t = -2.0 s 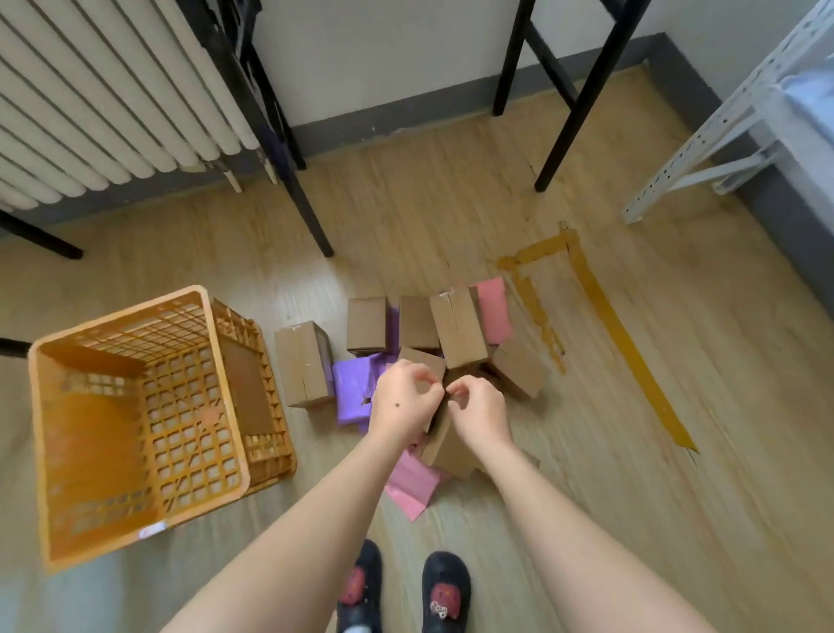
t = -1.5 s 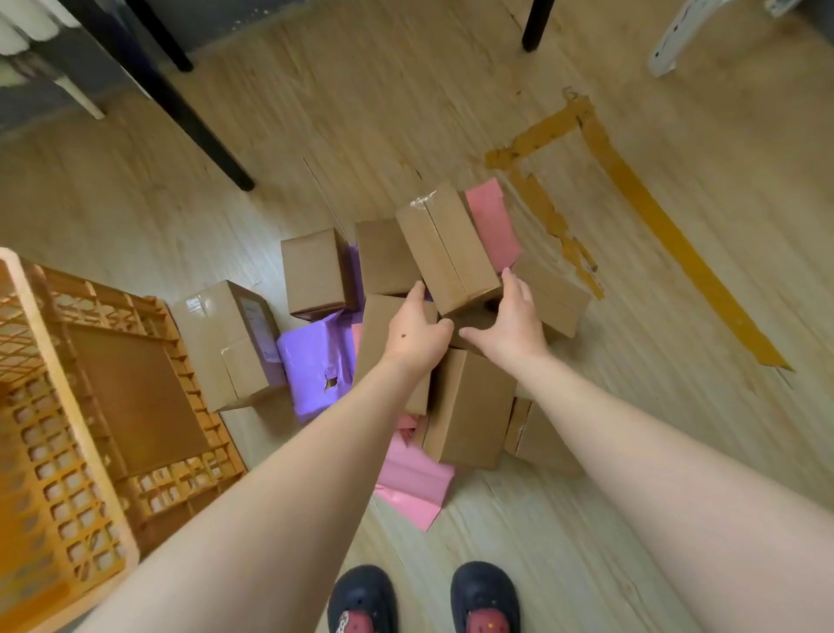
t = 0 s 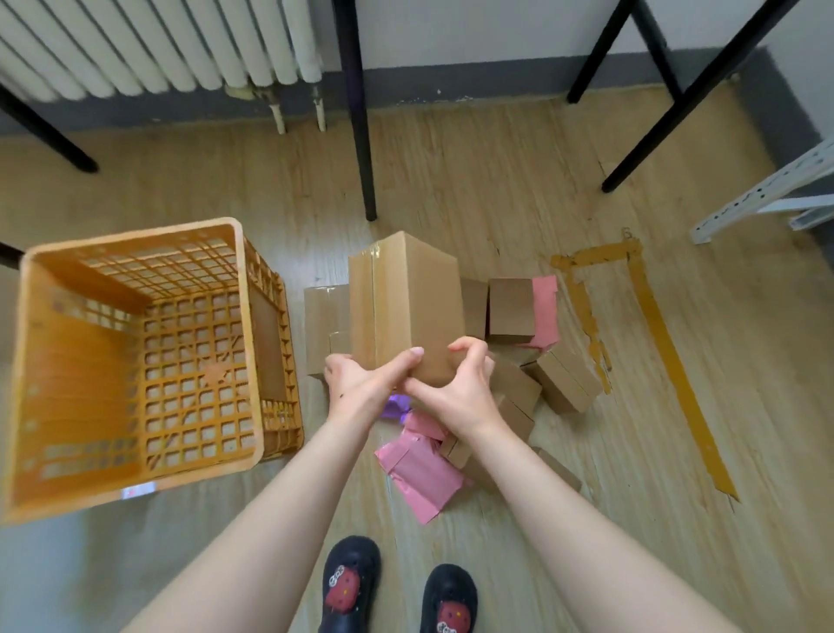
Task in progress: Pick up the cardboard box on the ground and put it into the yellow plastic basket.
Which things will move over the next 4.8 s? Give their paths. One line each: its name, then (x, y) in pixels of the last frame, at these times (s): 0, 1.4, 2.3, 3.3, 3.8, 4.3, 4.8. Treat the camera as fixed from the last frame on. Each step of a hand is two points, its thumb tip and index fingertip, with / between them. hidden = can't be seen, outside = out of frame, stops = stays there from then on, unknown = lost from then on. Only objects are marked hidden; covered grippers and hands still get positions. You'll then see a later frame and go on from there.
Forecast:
cardboard box with red-logo label: (407, 307) (91, 320) (213, 319) (227, 301) stops
left hand: (420, 346)/(351, 351) (85, 370)/(62, 349) (170, 355)/(186, 337) (188, 320)/(192, 320) (217, 299)/(218, 300) (317, 346)/(322, 329) (355, 352)/(303, 333)
right hand: (394, 384)/(447, 351) (82, 350)/(153, 311) (230, 344)/(245, 324) (203, 334)/(197, 316) (250, 327)/(250, 311) (324, 365)/(348, 346) (341, 364)/(363, 347)

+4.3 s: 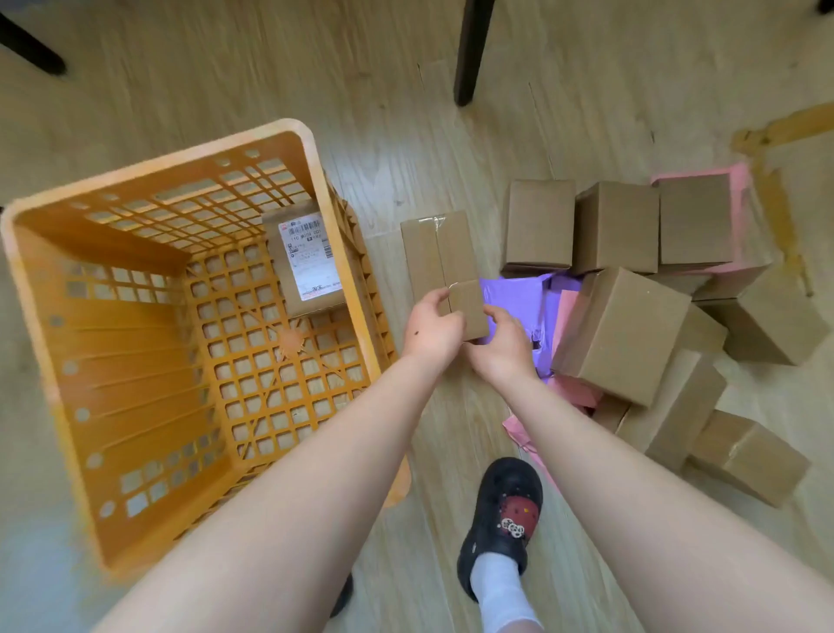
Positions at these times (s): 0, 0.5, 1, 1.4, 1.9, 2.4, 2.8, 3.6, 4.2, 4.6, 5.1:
cardboard box with yellow-logo label: (443, 270) (440, 265) (442, 257) (452, 201) (319, 143) (134, 259) (165, 285) (226, 282) (233, 287) (224, 283) (224, 283)
left hand: (456, 318)/(450, 287) (483, 308)/(404, 287) (486, 309)/(405, 263) (496, 265)/(400, 209) (302, 232)/(244, 183) (89, 349)/(84, 310) (134, 357)/(126, 333) (198, 326)/(201, 312) (205, 325)/(208, 319) (210, 334)/(184, 320) (237, 285)/(242, 285)
right hand: (460, 341)/(482, 307) (464, 326)/(484, 297) (463, 339)/(471, 308) (504, 274)/(501, 251) (409, 195)/(435, 180) (185, 314)/(220, 270) (189, 353)/(226, 305) (261, 330)/(273, 278) (262, 315)/(247, 261) (290, 325)/(248, 266) (270, 308)/(241, 260)

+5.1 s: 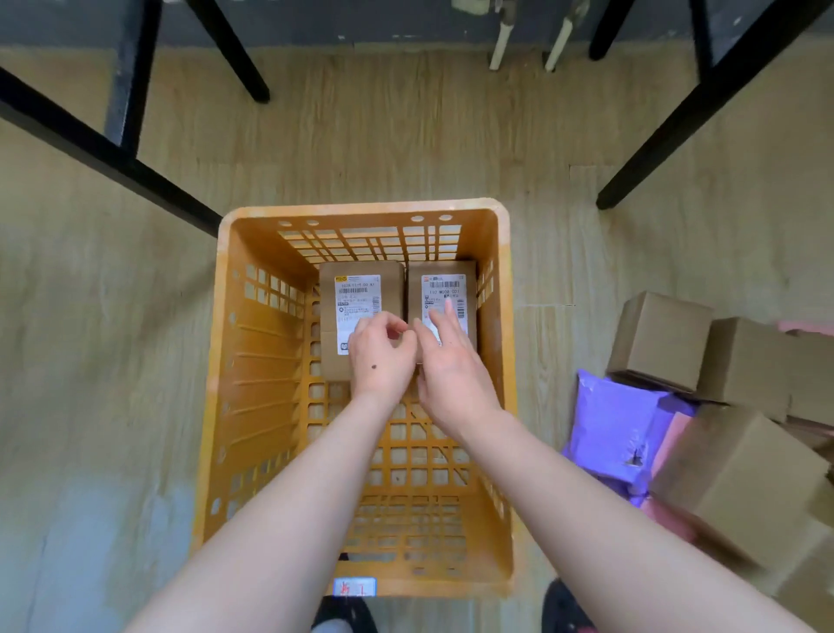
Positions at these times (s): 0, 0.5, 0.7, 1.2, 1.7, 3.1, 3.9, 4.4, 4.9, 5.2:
cardboard box with handwritten sticker: (739, 480) (739, 480) (739, 480) (739, 480) (726, 469) (702, 403) (368, 411) (371, 468) (436, 433) (438, 430)
left hand: (406, 332)/(410, 333) (614, 387)/(619, 399) (684, 436)/(697, 448) (819, 590)/outside (786, 581)/(738, 500) (826, 582)/(620, 435) (328, 495)/(278, 415) (357, 529)/(318, 471) (402, 463)/(406, 449) (406, 452)/(417, 446)
right hand: (433, 362)/(418, 311) (654, 443)/(630, 379) (723, 494)/(705, 426) outside (766, 590)/(790, 550) (815, 550)/(823, 492) (300, 540)/(431, 425) (339, 549)/(445, 458) (443, 468)/(475, 431) (450, 461)/(486, 424)

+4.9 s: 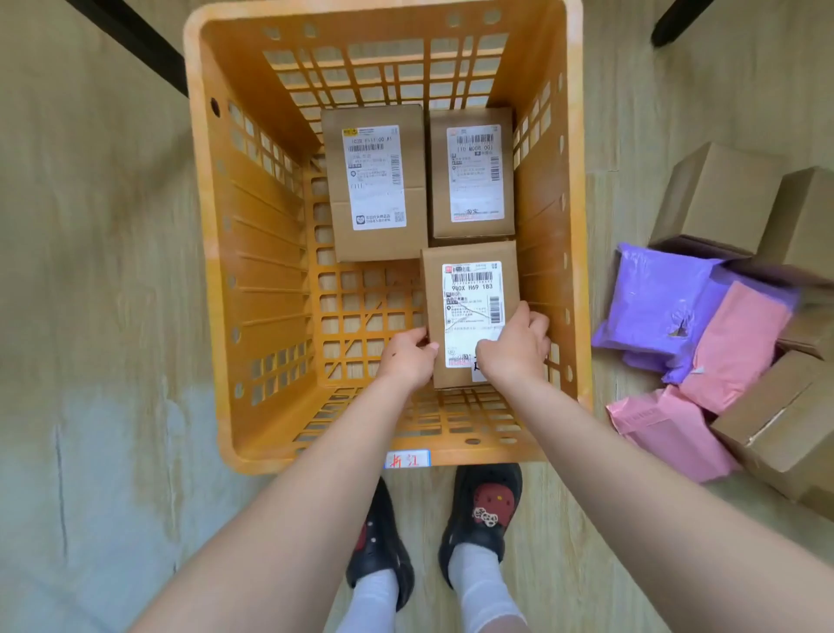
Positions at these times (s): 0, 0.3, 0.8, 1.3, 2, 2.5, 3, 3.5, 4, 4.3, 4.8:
cardboard box with shiny taped seam: (784, 420) (784, 420) (784, 420) (784, 420) (784, 420) (784, 420) (784, 420) (781, 421) (810, 427) outside outside
left hand: (437, 345)/(438, 333) (439, 335)/(448, 331) (450, 327)/(452, 303) (443, 296)/(454, 285) (672, 206)/(714, 220) outside outside outside/(830, 385) (810, 411)/(769, 379) outside/(793, 383) outside/(815, 361)
right hand: (486, 345)/(519, 306) (491, 339)/(528, 300) (464, 350)/(506, 298) (459, 322)/(479, 274) (722, 331)/(700, 265) (833, 390)/(825, 343) (831, 340)/outside outside outside outside outside

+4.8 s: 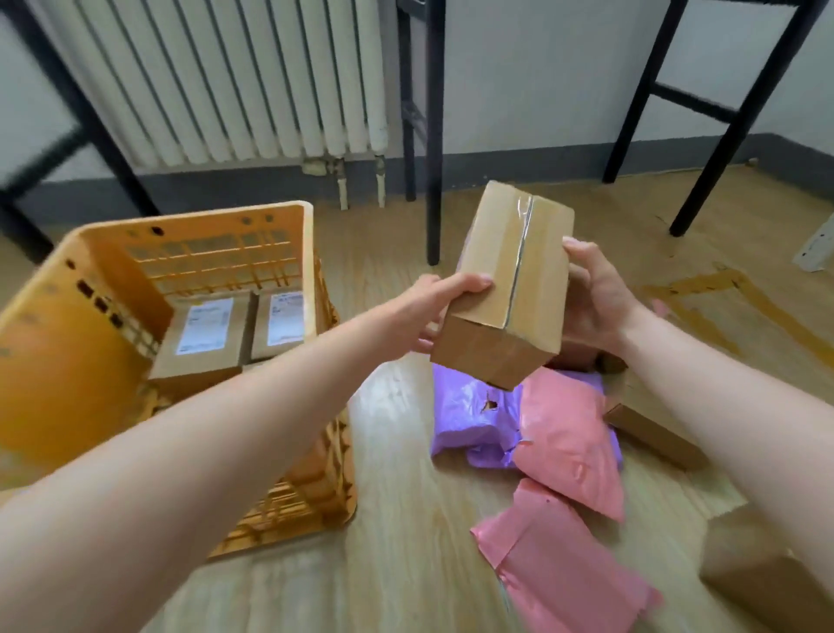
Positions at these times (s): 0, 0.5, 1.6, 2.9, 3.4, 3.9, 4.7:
cardboard box with shiny taped seam: (506, 283) (271, 205) (164, 400) (194, 428) stops
small taped cardboard box: (765, 570) (765, 570) (765, 570) (765, 570) (765, 570) (765, 570) (713, 475)
left hand: (494, 290)/(477, 308) (251, 195)/(250, 211) (138, 407)/(110, 396) (282, 276)/(281, 285) (525, 274)/(522, 281) (723, 439)/(727, 445) (655, 396)/(658, 405)
right hand: (545, 240)/(524, 274) (326, 179)/(316, 195) (161, 401)/(186, 396) (301, 256)/(288, 247) (581, 265)/(560, 257) (745, 477)/(792, 418) (699, 470)/(691, 380)

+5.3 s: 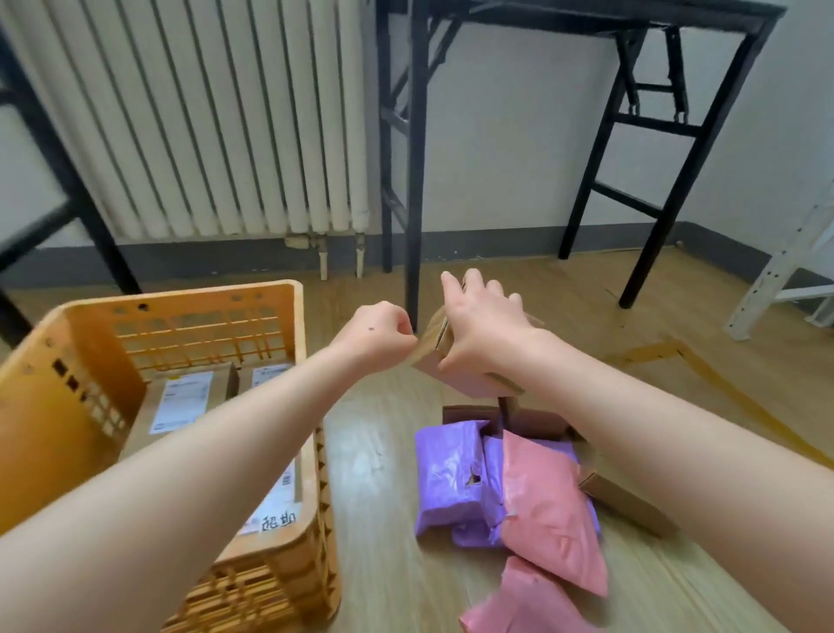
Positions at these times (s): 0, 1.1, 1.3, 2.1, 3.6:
small taped cardboard box: (467, 359) (77, 422) (104, 419) (154, 392) (276, 355)
left hand: (410, 337)/(411, 344) (78, 398)/(88, 430) (96, 412)/(89, 431) (177, 403)/(116, 399) (447, 302)/(448, 306)
right hand: (433, 362)/(445, 274) (84, 480)/(94, 373) (99, 453)/(185, 375) (193, 424)/(211, 399) (451, 349)/(446, 337)

